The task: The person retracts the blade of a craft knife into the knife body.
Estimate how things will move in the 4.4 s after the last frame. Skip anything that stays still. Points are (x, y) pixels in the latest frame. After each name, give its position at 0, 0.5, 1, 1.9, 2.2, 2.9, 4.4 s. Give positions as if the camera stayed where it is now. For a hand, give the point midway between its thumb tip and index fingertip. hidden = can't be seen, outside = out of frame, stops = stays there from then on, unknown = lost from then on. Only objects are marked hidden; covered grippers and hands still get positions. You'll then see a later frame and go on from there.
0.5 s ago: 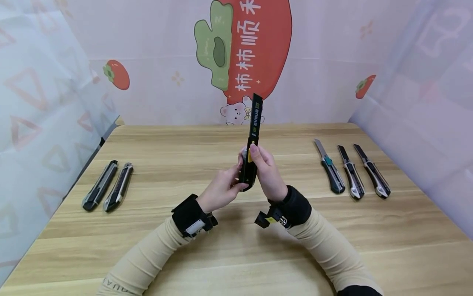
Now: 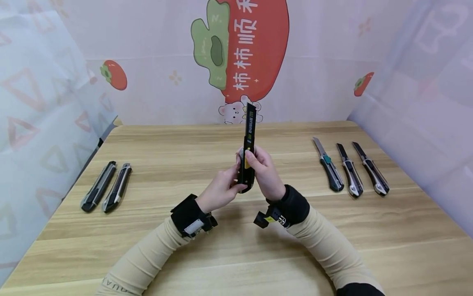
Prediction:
black craft knife with yellow slider: (248, 153) (245, 153) (243, 157) (238, 158) (237, 159) (234, 156) (238, 152)
left hand: (245, 176) (242, 176) (239, 177) (236, 173) (233, 176) (231, 176) (230, 157)
right hand: (238, 153) (235, 154) (231, 158) (226, 164) (224, 165) (223, 163) (230, 162)

